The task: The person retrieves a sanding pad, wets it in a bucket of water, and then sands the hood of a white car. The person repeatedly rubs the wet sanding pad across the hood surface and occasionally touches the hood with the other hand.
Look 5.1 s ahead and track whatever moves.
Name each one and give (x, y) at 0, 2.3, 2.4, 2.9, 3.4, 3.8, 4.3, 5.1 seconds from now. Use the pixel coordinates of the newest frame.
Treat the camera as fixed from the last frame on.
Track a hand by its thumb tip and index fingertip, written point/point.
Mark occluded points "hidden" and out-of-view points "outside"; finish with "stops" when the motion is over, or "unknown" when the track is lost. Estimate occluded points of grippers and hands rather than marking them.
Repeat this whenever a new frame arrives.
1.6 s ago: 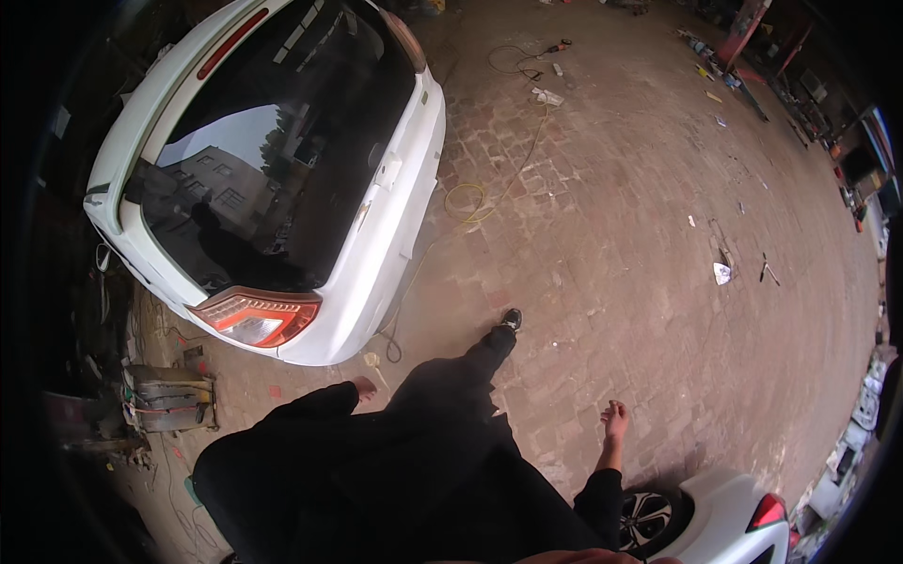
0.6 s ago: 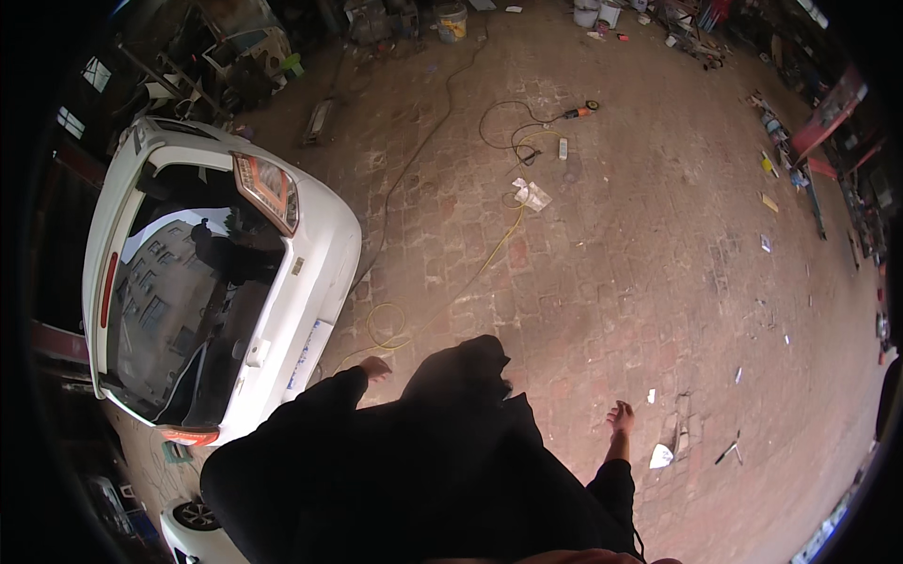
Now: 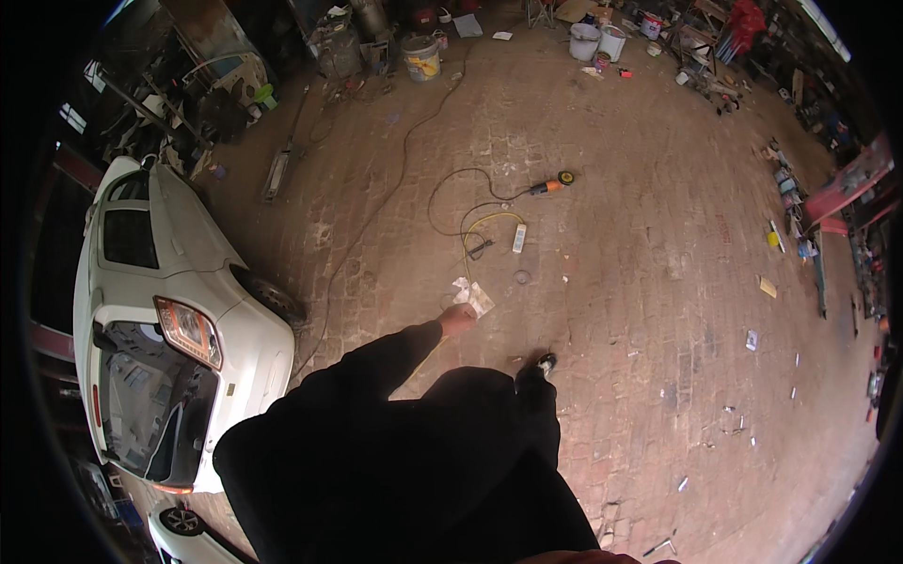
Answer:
left hand: (475, 322)/(473, 320) (634, 72)/(631, 74) (631, 66)/(627, 67) (640, 32)/(638, 34) (625, 20)/(623, 21) (617, 6)/(614, 9) outside outside
right hand: (552, 472)/(550, 470) (699, 116)/(698, 119) (696, 109)/(694, 113) (682, 44)/(682, 45) (678, 42)/(679, 44) (668, 31)/(668, 33) (650, 9)/(649, 11) outside

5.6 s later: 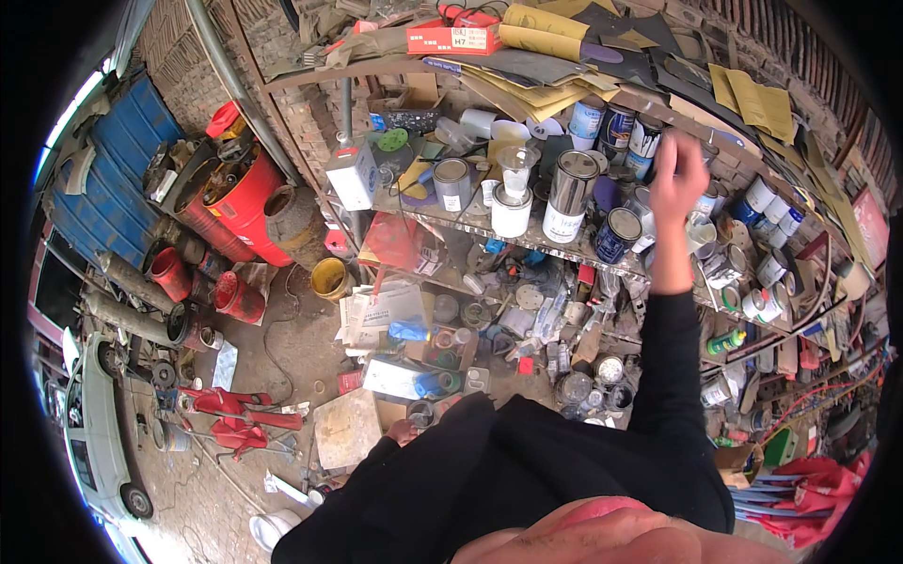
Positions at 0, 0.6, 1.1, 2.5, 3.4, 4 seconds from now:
gray sandpaper sheets with yellow backing: (542, 32) (567, 20) (670, 29) (371, 326) (410, 336) (367, 446)
left hand: (417, 437)/(416, 433) (412, 438)/(403, 441) (376, 389)/(384, 393) (333, 349)/(345, 332) (377, 372)/(373, 378) (364, 476)/(366, 468)
right hand: (656, 142)/(656, 142) (599, 28)/(606, 21) (712, 55)/(712, 54) (451, 339)/(442, 339) (437, 301)/(440, 293) (362, 429)/(360, 420)

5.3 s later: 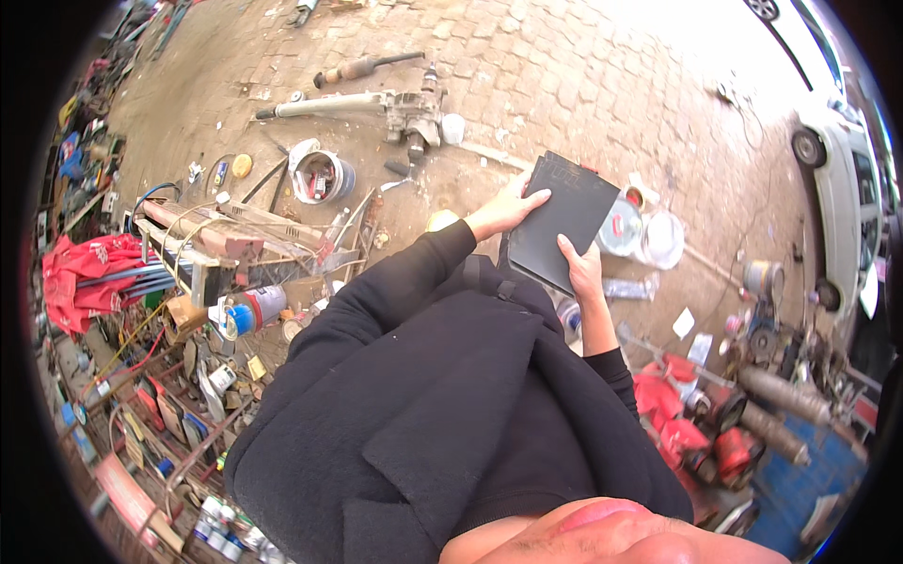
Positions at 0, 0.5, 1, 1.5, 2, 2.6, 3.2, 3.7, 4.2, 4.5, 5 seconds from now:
gray sandpaper sheets with yellow backing: (562, 221) (606, 63) (648, 15) (682, 7) outside (740, 3) outside (757, 2) outside outside (772, 13)
left hand: (550, 195)/(549, 175) (581, 13)/(571, 25) outside (672, 2)/(669, 7) outside outside outside outside/(752, 0) outside outside (770, 11)/(766, 8)
right hand: (559, 239)/(561, 227) (608, 76)/(602, 73) (650, 24)/(646, 24) (680, 8)/(679, 12) outside (740, 6)/(738, 9) outside/(748, 1) (771, 35)/(770, 37) (763, 45)/(761, 46) (785, 48)/(785, 49) (775, 51)/(773, 51)

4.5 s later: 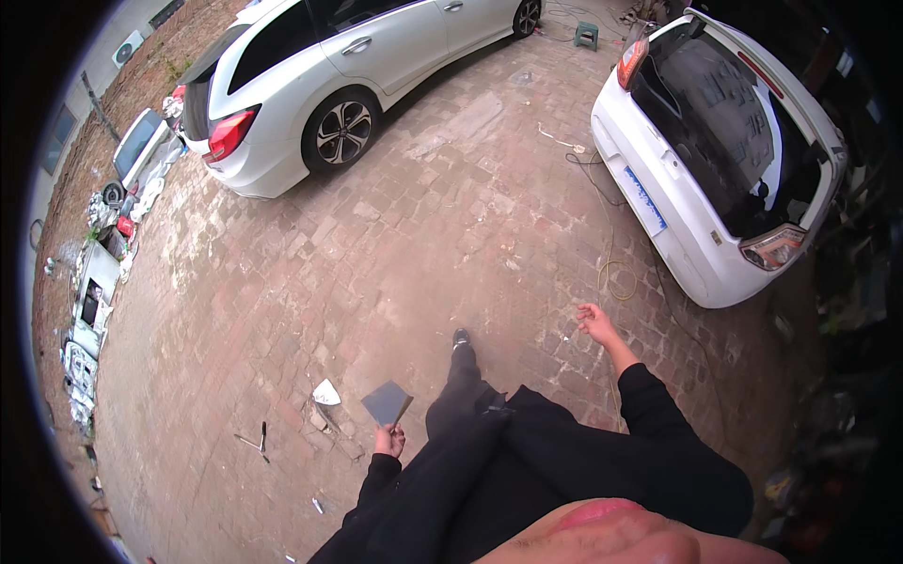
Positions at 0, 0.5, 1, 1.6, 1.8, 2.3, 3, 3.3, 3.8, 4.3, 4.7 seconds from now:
gray sandpaper sheets with yellow backing: (387, 403) (399, 201) (400, 158) (479, 68) (494, 44) (489, 51) (540, 20) (549, 20) outside outside outside
left hand: (392, 420)/(390, 415) (401, 223)/(383, 220) (406, 164)/(389, 169) (475, 75)/(477, 75) (490, 53)/(492, 53) (489, 55)/(492, 54) (535, 22)/(537, 23) (546, 18)/(547, 20) (586, 0)/outside outside outside
right hand: (584, 324)/(578, 311) (571, 340)/(566, 340) (558, 150)/(554, 147) (582, 137)/(578, 140) (574, 120)/(571, 123) (583, 67)/(582, 69) (596, 67)/(593, 68) (607, 48)/(606, 50) (605, 1)/(603, 1) (618, 1)/outside outside

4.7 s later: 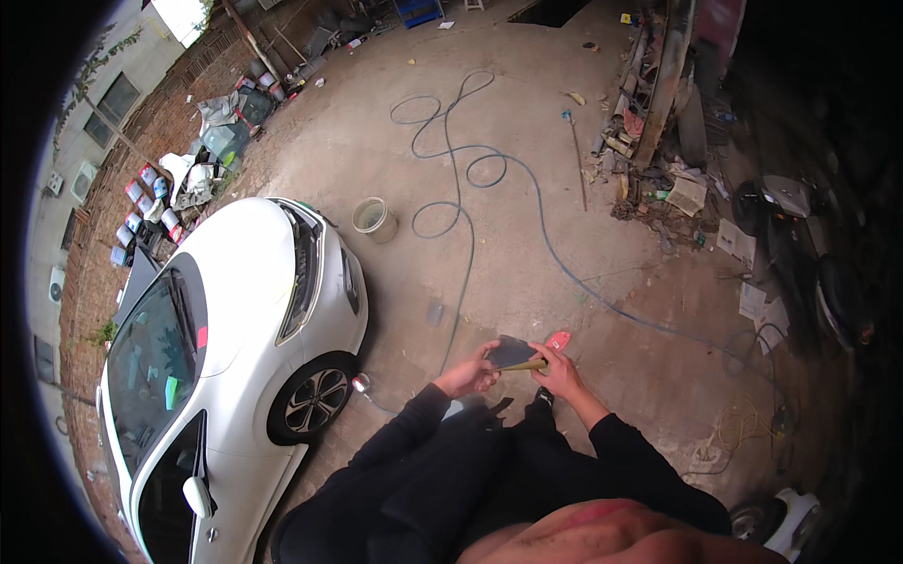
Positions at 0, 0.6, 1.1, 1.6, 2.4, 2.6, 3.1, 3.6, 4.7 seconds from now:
gray sandpaper sheets with yellow backing: (514, 354) (534, 246) (519, 168) (477, 132) (430, 109) (422, 107) (391, 112) (364, 123) (354, 149)
left hand: (491, 367)/(498, 347) (478, 269)/(488, 273) (493, 185)/(495, 184) (458, 140)/(462, 140) (418, 111)/(416, 117) (412, 109)/(410, 116) (381, 119)/(384, 122) (361, 121)/(361, 134) (358, 145)/(350, 147)
right hand: (531, 369)/(528, 350) (552, 259)/(550, 244) (537, 171)/(528, 165) (486, 134)/(483, 128) (434, 95)/(433, 105) (423, 95)/(423, 101) (392, 101)/(392, 107) (361, 118)/(362, 124) (349, 154)/(348, 160)

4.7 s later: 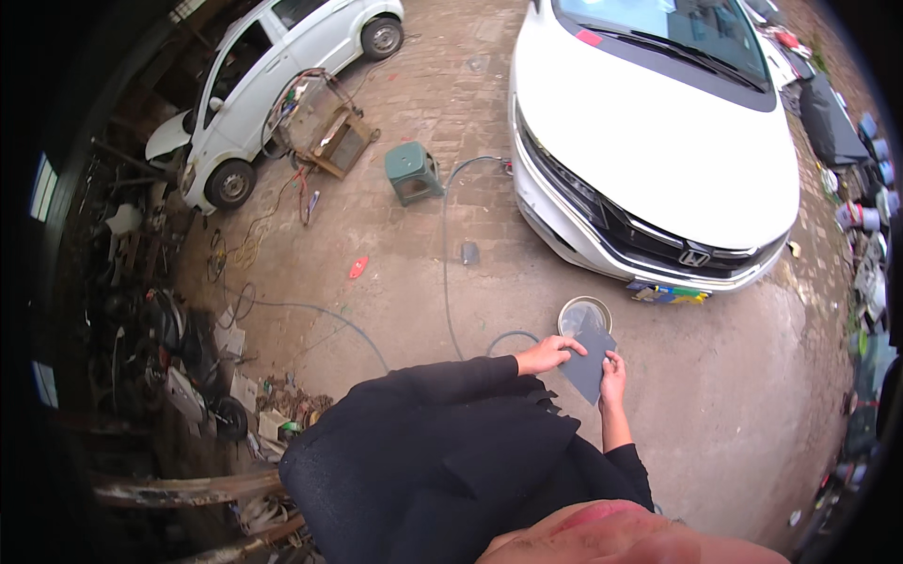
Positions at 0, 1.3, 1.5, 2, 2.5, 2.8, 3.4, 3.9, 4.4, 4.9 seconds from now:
gray sandpaper sheets with yellow backing: (587, 362) (598, 368) (594, 361) (602, 316) (579, 316) (576, 319) (575, 324) (572, 316) (568, 329) (568, 329)
left hand: (563, 358)/(582, 352) (576, 376)/(583, 377) (556, 366)/(560, 368) (550, 347)/(543, 341) (557, 340)/(546, 326) (559, 337)/(552, 336) (560, 337)/(545, 326) (563, 338)/(543, 323) (561, 338)/(556, 341) (560, 331)/(540, 319)
right hand: (605, 359)/(605, 350) (617, 376)/(608, 363) (611, 373)/(610, 364) (606, 330)/(606, 319) (572, 330)/(572, 316) (569, 338)/(570, 332) (585, 319)/(590, 307) (577, 320)/(575, 313) (569, 346)/(575, 317) (574, 339)/(573, 330)

